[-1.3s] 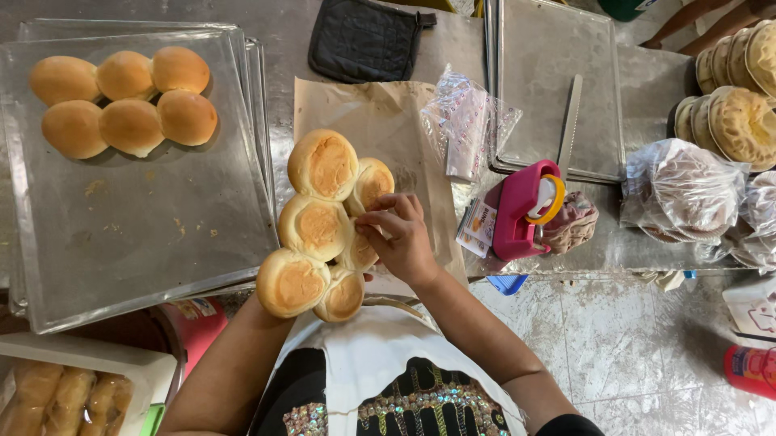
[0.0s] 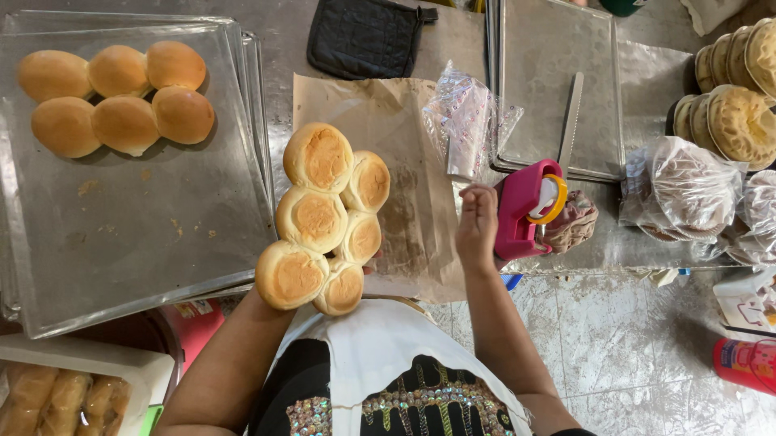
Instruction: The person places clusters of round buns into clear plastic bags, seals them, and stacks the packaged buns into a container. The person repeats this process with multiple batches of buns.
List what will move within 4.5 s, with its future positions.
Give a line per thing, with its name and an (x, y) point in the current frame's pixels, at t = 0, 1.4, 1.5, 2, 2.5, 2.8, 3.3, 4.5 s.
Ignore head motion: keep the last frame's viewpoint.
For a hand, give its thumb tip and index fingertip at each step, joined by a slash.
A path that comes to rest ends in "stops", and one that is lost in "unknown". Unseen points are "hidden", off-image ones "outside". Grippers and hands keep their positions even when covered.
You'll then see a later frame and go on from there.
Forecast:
cluster of six round buns: (327, 220) (342, 220) (336, 221) (368, 184) (380, 180) stops
clear plastic bag: hidden hidden hidden hidden hidden hidden (476, 114) (412, 133)
left hand: (308, 195)/(356, 190) (311, 180)/(353, 176) (310, 176)/(351, 172) (341, 195)/(311, 178) (450, 191)/(456, 186) (465, 172)/(462, 171) (471, 141)/(472, 137) (384, 62)/(386, 36)
right hand: (468, 192)/(464, 198) (388, 215)/(401, 172) (398, 210)/(417, 177) (418, 242)/(424, 215) (419, 250)/(424, 224) (422, 253)/(427, 223) (444, 194)/(460, 165) (462, 163)/(464, 152)

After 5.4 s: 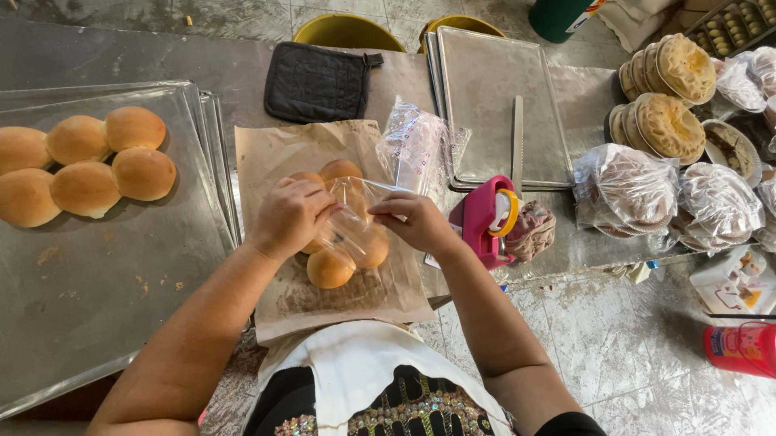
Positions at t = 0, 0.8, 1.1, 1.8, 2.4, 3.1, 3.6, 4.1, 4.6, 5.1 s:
cluster of six round buns: (332, 225) (332, 225) (332, 225) (332, 225) (332, 225) (332, 225) (332, 225) (332, 225) (344, 176) (338, 162)
clear plastic bag: (349, 218) (340, 204) (341, 202) (311, 122) (306, 148) (323, 177) (329, 221) (333, 261) (346, 170) (346, 130)
left hand: (340, 209)/(329, 205) (345, 174)/(320, 171) (344, 181)/(320, 177) (263, 160)/(256, 155) (284, 204)/(281, 196) (287, 228)/(284, 223) (283, 281)/(284, 274) (291, 357)/(289, 354) (273, 159)/(267, 158) (254, 14)/(243, 33)
right hand: (375, 224)/(367, 207) (353, 176)/(349, 162) (356, 172)/(359, 170) (399, 127)/(401, 129) (363, 181)/(364, 177) (380, 217)/(378, 213) (382, 274)/(376, 269) (390, 330)/(383, 328) (446, 164)/(446, 164) (505, 50)/(507, 59)

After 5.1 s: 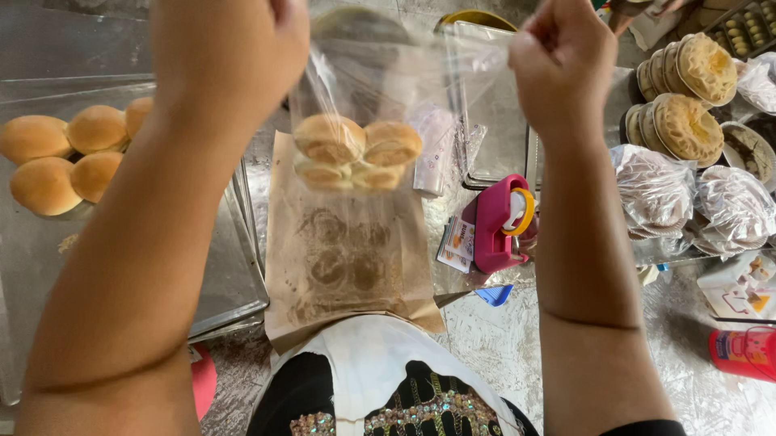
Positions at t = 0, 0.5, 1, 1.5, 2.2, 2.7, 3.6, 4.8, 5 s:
cluster of six round buns: (355, 153) (337, 187) (337, 187) (337, 187) (337, 187) (337, 187) (337, 187) (337, 187) (344, 198)
clear plastic bag: (370, 121) (345, 217) (343, 207) (347, 208) (345, 212) (346, 206) (349, 206) (350, 216) (351, 213)
white printed buns label: hidden hidden hidden (451, 261) (454, 251) (381, 305) (374, 233) (347, 206) (351, 208)
left hand: outside/(270, 19) (326, 302)/(308, 245) (357, 292)/(343, 245) (364, 299)/(368, 287) (369, 297)/(368, 292) (373, 284)/(377, 280) (393, 304)/(410, 275) (358, 311)/(358, 291) (338, 287)/(323, 281)
right hand: (533, 43)/(535, 53) (382, 278)/(390, 233) (447, 240)/(451, 213) (448, 267)/(459, 244) (476, 245)/(474, 217) (398, 296)/(399, 274) (388, 268)/(385, 243) (434, 290)/(436, 267) (438, 258)/(438, 250)

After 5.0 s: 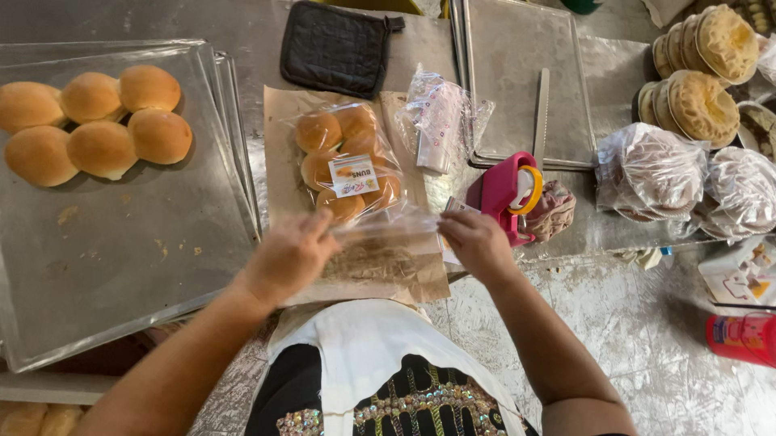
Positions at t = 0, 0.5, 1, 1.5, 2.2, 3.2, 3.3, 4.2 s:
cluster of six round buns: (347, 163) (380, 192) (348, 215) (345, 230) stops
clear plastic bag: (354, 179) (394, 152) (348, 183) (342, 202) (344, 206) (345, 204) (345, 203) (346, 230)
left hand: (339, 252)/(324, 246) (334, 78)/(324, 82) (302, 140)/(280, 121) (314, 230)/(273, 208) (288, 162)/(277, 155) (291, 150)/(277, 134) (293, 150)/(287, 132) (296, 202)/(301, 194)
right hand: (440, 228)/(440, 220) (539, 108)/(554, 107) (409, 179)/(415, 141) (394, 227)/(403, 197) (385, 163)/(394, 148) (376, 143)/(391, 126) (378, 140)/(389, 122) (393, 188)/(397, 180)

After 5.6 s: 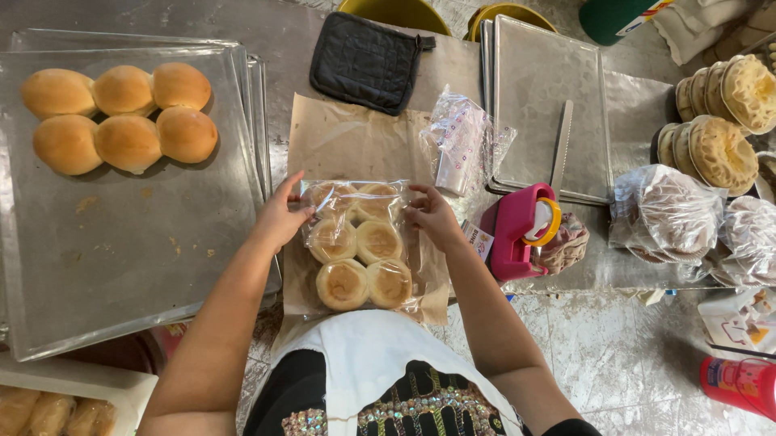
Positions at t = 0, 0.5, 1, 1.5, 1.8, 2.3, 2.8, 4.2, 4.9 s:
left hand: (311, 211)/(300, 174) (310, 188)/(305, 166) (308, 161)/(305, 156) (308, 159)/(303, 158) (309, 161)/(314, 153) (311, 170)/(298, 146) (305, 170)/(311, 165) (317, 184)/(318, 181) (323, 192)/(332, 188)
right hand: (407, 208)/(412, 188) (418, 181)/(416, 170) (407, 156)/(407, 152) (412, 164)/(403, 162) (403, 166)/(401, 158) (402, 164)/(408, 155) (409, 173)/(410, 170) (409, 190)/(405, 182) (377, 203)/(377, 182)

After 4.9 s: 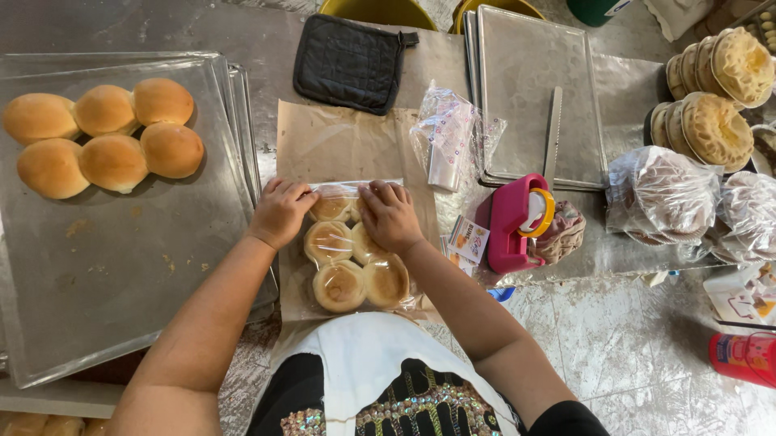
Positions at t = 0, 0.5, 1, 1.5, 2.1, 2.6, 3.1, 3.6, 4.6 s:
clear plastic bag: (355, 246) (358, 245) (363, 246) (367, 247) (366, 246) (367, 251) (368, 252) stops
piece of clear tape: hidden hidden hidden hidden (520, 264) (433, 250) (344, 200) (339, 204) hidden
left hand: (308, 201)/(317, 195) (311, 211)/(324, 192) (320, 218)/(333, 202) (323, 217)/(335, 201) (321, 218)/(334, 201) (327, 223)/(335, 205) (319, 226)/(329, 205) (312, 215)/(324, 199) (321, 212)/(328, 201)
right hand: (363, 209)/(362, 187) (371, 208)/(375, 190) (503, 224)/(512, 215) (544, 240)/(538, 236) (522, 266)/(520, 266) (435, 255)/(431, 250) (344, 192)/(355, 184) (340, 203)/(351, 194) (605, 357)/(600, 321)

